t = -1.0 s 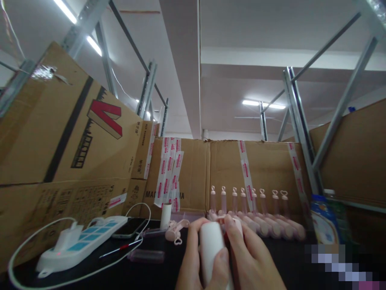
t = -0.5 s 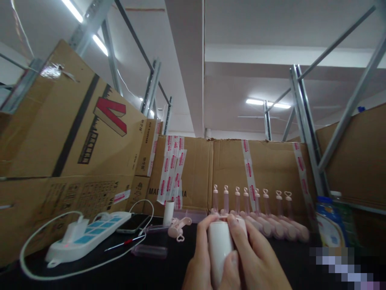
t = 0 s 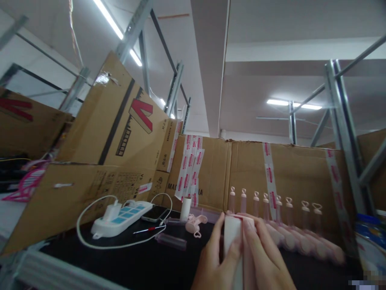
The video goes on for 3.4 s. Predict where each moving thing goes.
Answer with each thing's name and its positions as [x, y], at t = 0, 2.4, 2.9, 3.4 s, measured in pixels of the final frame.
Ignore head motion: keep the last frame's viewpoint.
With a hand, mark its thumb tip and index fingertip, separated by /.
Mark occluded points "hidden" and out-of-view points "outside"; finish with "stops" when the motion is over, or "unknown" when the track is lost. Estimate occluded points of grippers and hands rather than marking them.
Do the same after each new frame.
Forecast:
pink and white cylindrical device: [237, 250] hidden [205, 225] [159, 233]
clear pink plastic tube: [171, 241] hidden [225, 229] [145, 200]

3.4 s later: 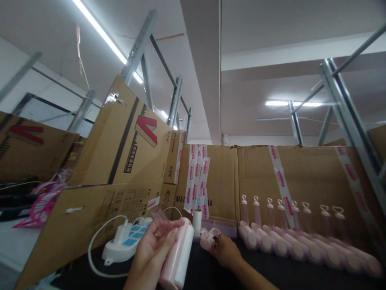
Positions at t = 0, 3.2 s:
pink and white cylindrical device: [178, 256] outside
clear pink plastic tube: [160, 219] [186, 230]
pink cap with loop: [207, 241] [187, 217]
left hand: [180, 229]/[176, 228] [191, 221]/[194, 227]
right hand: [210, 244]/[214, 244] [229, 231]/[229, 224]

